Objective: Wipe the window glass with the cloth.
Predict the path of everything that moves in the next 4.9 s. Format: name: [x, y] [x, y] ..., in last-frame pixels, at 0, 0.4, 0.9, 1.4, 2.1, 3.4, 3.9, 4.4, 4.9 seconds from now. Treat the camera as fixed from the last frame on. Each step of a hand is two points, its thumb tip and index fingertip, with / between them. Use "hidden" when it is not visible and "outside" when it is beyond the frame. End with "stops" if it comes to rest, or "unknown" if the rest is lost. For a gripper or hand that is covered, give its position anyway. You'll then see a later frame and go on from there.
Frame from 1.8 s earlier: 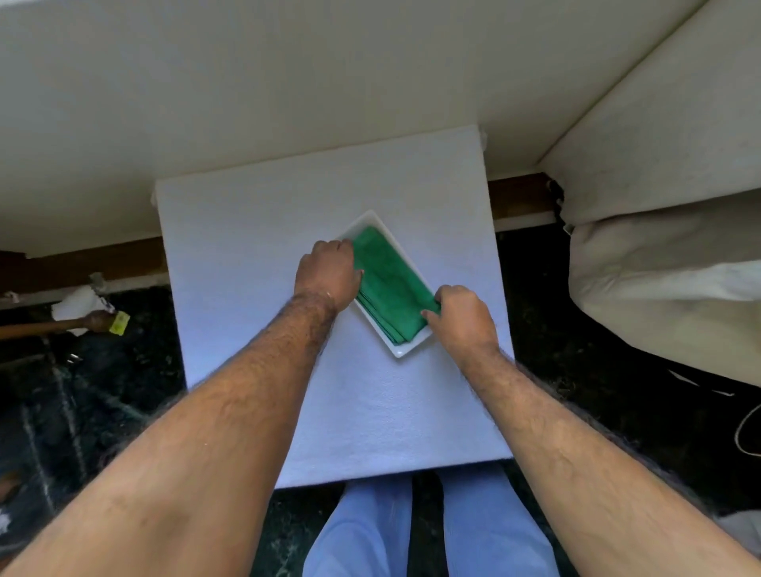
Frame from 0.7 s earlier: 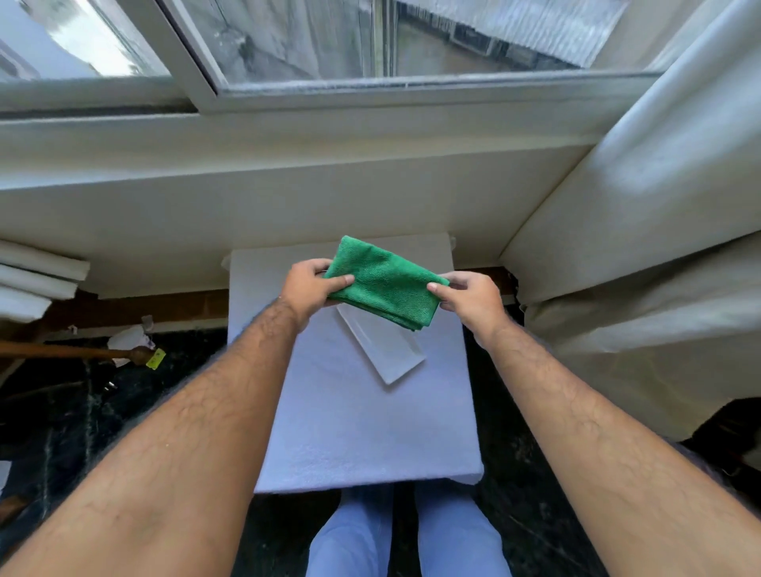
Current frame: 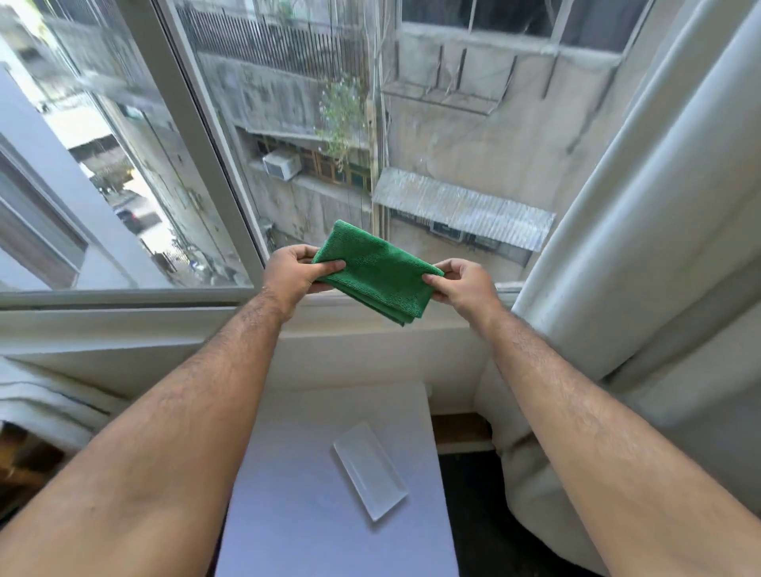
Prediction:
folded green cloth: [377, 271] [376, 128] outside outside outside outside outside outside outside
left hand: [342, 270]/[330, 262] [318, 113]/[314, 107] outside outside outside outside outside outside outside
right hand: [424, 281]/[429, 278] [438, 152]/[447, 145] outside outside outside outside outside outside outside

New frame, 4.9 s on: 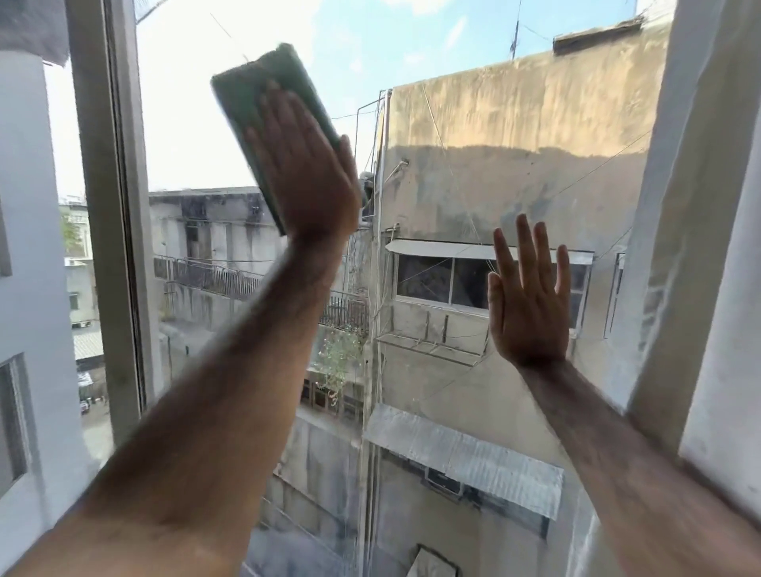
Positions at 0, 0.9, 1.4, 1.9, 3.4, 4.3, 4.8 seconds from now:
folded green cloth: [283, 137] [226, 159] [347, 319] [237, 136] [269, 252] [241, 215] [346, 277]
left hand: [328, 131]/[277, 103] [281, 142]/[220, 118] [386, 359]/[367, 303] [293, 118]/[231, 96] [323, 269]/[272, 226] [298, 205]/[243, 176] [399, 298]/[360, 250]

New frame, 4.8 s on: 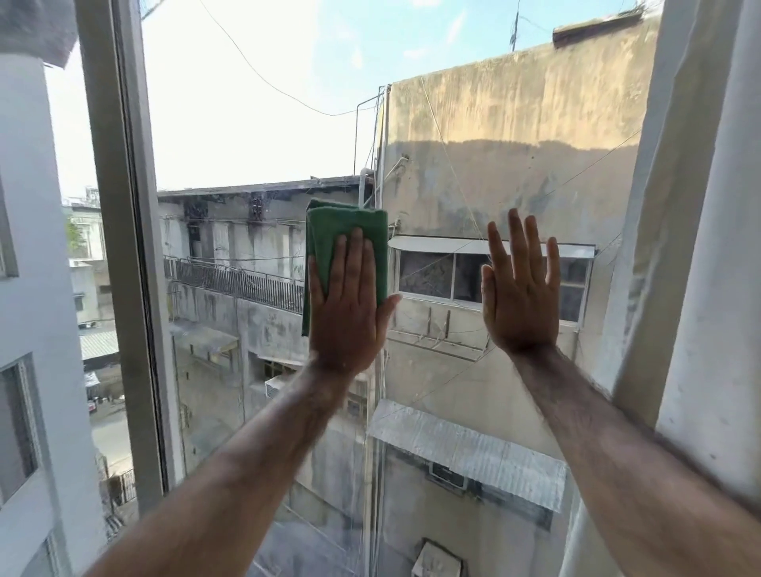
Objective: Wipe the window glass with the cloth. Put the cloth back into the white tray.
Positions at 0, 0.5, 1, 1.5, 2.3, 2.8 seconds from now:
folded green cloth: [346, 269] [372, 277] [377, 287] [388, 288] [324, 501] outside
left hand: [396, 288]/[359, 243] [419, 299]/[387, 253] [371, 236]/[355, 203] [370, 243]/[357, 221] [271, 490]/[257, 499] outside
right hand: [492, 259]/[502, 216] [495, 259]/[503, 217] [493, 260]/[499, 218] [402, 314]/[437, 254] [373, 494]/[377, 491] outside

